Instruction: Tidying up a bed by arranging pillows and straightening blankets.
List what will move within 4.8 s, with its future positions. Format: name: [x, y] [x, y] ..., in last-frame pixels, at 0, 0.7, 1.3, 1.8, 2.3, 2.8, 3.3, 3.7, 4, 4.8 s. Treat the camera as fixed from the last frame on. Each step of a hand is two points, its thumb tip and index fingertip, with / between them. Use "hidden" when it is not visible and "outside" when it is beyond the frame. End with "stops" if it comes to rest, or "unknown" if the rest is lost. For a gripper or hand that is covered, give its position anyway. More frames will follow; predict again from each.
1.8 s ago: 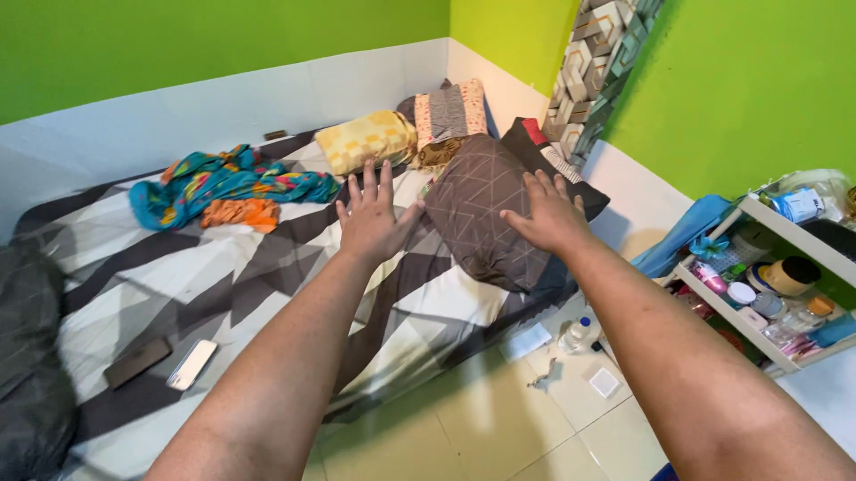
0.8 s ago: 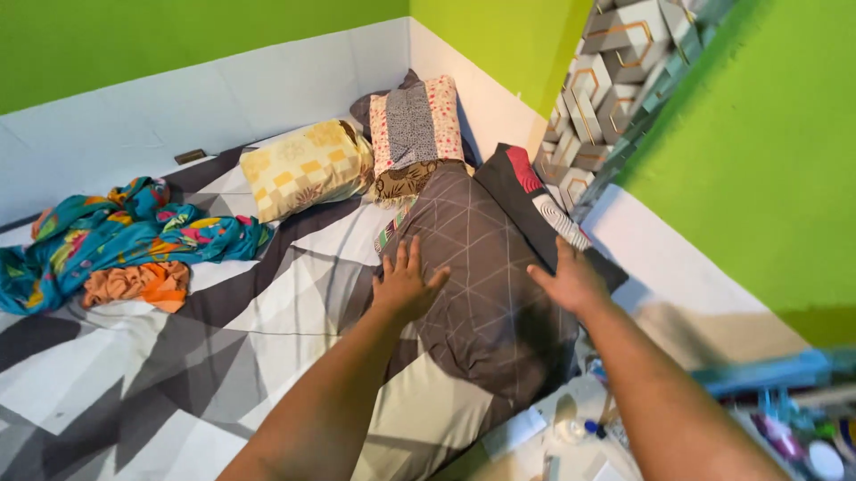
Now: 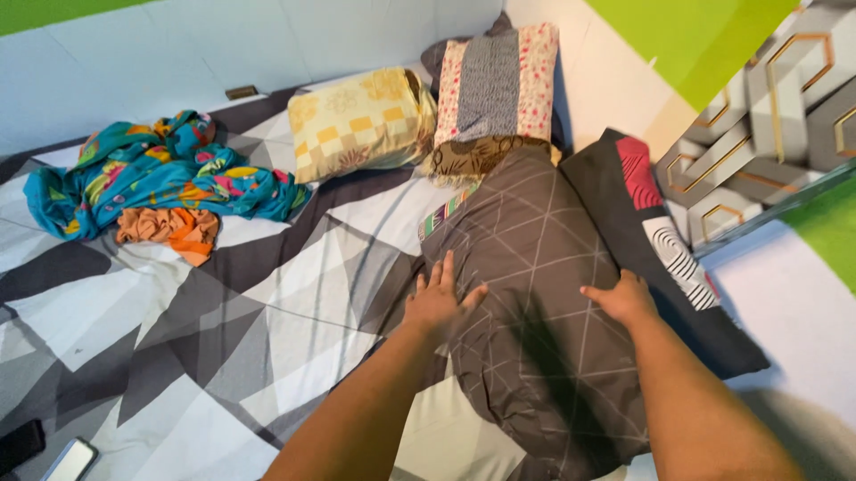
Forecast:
grey grid-patterned pillow with colorful inner: [542, 307] [517, 294] [452, 319] [438, 235] [424, 305] [450, 332] [450, 362] [466, 389] [431, 403] [331, 447]
left hand: [487, 291]/[445, 251] [493, 284]/[451, 260] [421, 260]/[410, 268] [400, 306]/[387, 259] [440, 459]/[430, 413] [434, 333]/[411, 339] [428, 395]/[423, 393] [365, 369]/[367, 365] [327, 289]/[341, 281] [252, 127]/[272, 124]
right hand: [582, 291]/[627, 269] [530, 306]/[559, 284] [429, 408]/[460, 387] [426, 403]/[458, 354] [454, 351]/[493, 284] [507, 376]/[507, 345] [408, 297]/[468, 224] [448, 320]/[456, 246] [450, 328]/[459, 245] [411, 466]/[422, 395]

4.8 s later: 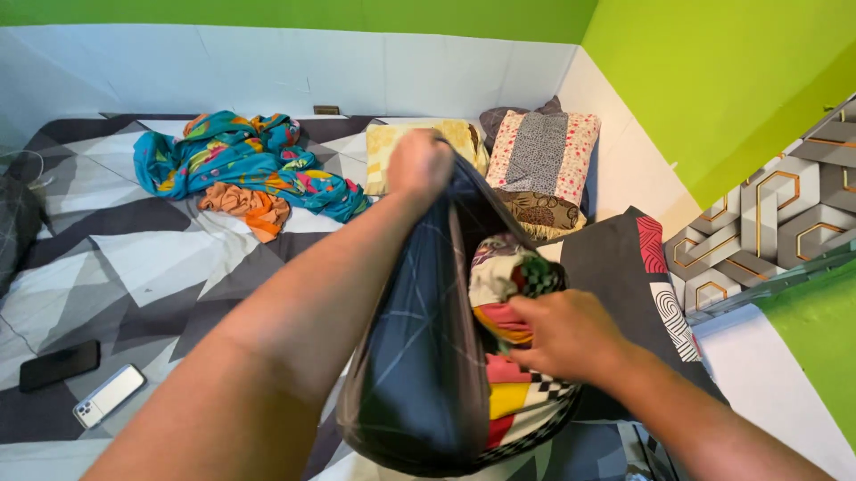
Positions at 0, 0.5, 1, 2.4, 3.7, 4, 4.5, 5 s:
grey grid-patterned pillow with colorful inner: [455, 341] [474, 357] [470, 367] outside outside stops
left hand: [438, 147]/[442, 147] [436, 257]/[435, 256] [400, 261]/[395, 272] outside outside [215, 367]/[214, 347] [472, 255]/[464, 218] [621, 277]/[610, 236]
right hand: [509, 354]/[521, 316] [487, 295]/[494, 260] [500, 336]/[556, 313] outside [273, 397]/[284, 400] [333, 343]/[346, 322] [527, 279]/[541, 253] [651, 295]/[693, 285]

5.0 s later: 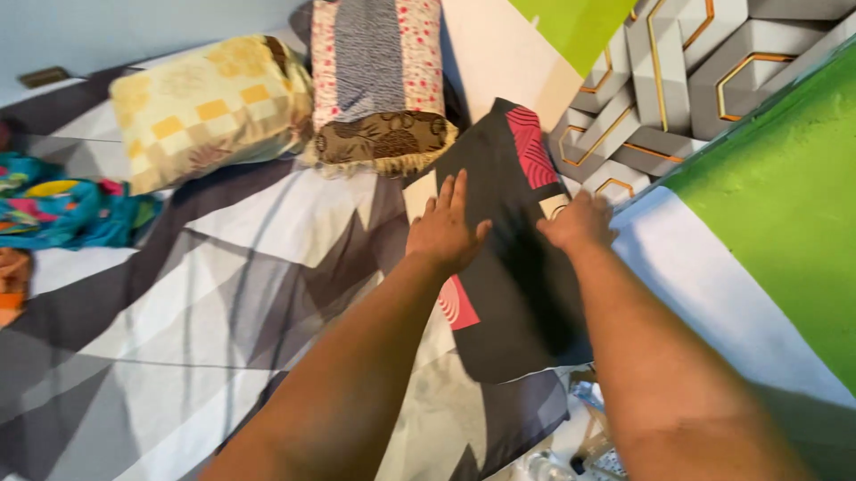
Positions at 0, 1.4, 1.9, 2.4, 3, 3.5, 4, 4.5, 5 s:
black pillow with red and white patches: [515, 254] [366, 378] outside outside outside outside outside hidden hidden
left hand: [487, 226]/[457, 168] [201, 390]/[202, 383] outside unknown
right hand: [537, 225]/[583, 192] [273, 434]/[282, 387] outside unknown

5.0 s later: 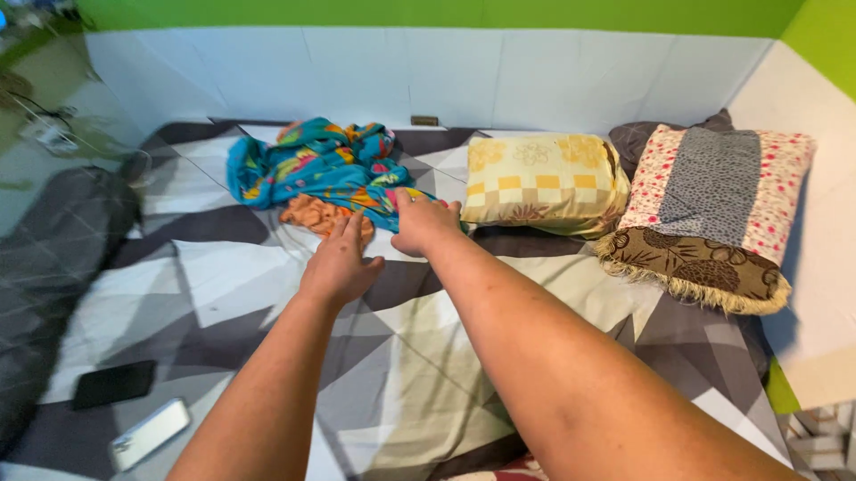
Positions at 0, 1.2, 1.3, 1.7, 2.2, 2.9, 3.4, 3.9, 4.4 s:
yellow checkered floral pillow: [544, 183] [544, 183] [541, 182] [538, 183] [529, 259] [542, 253] [539, 267] [539, 267] hidden
fringed pillow with pink floral and grey cover: [709, 211] [709, 211] [709, 211] [709, 211] [709, 211] [725, 205] [629, 181] [523, 247] [536, 262]
left hand: [379, 266]/[354, 213] [559, 254]/[545, 216] [554, 255]/[537, 220] [540, 248]/[519, 213] [572, 225]/[558, 195] [563, 270]/[544, 230] [459, 186]/[468, 193] [429, 238]/[436, 253] [435, 198]/[437, 220]
right hand: [398, 245]/[399, 192] [569, 196]/[567, 217] [556, 203]/[550, 214] [544, 218]/[543, 223] [552, 319]/[549, 315] [700, 229]/[687, 234] [738, 238]/[716, 238] [641, 270]/[628, 283] [666, 256]/[656, 272]

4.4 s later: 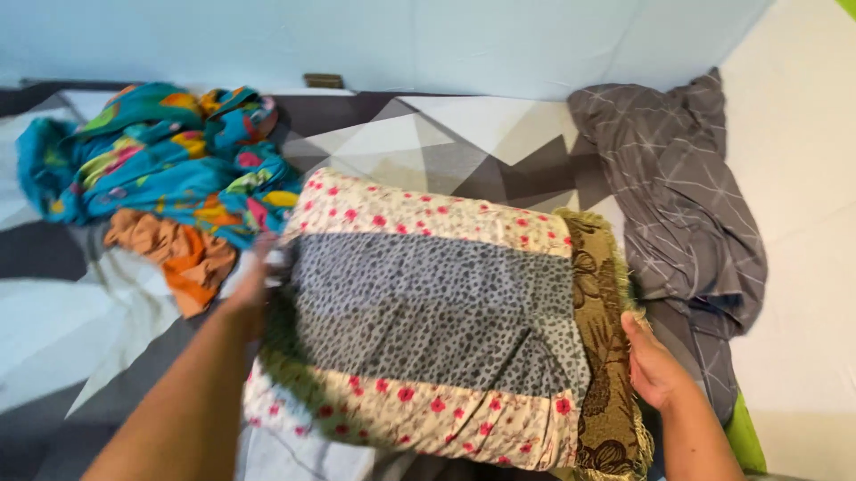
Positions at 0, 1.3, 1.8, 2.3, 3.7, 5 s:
yellow checkered floral pillow: hidden hidden hidden [430, 336] [234, 362] hidden
fringed pillow with pink floral and grey cover: [441, 327] hidden outside stops
right hand: [624, 315]/[611, 318] outside outside [363, 334]/[366, 335] [413, 308]/[415, 271] outside

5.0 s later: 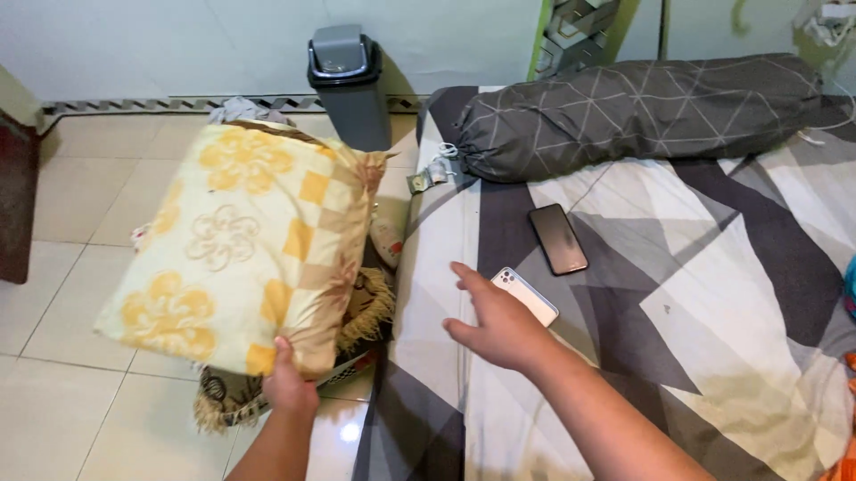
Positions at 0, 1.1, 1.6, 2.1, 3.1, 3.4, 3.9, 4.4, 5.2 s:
yellow checkered floral pillow: [247, 247] [383, 274] hidden hidden hidden hidden hidden hidden hidden
left hand: [279, 337]/[287, 337] [688, 403]/[717, 336] outside outside outside outside outside outside outside
right hand: [448, 327]/[458, 264] outside/[836, 448] outside outside unknown

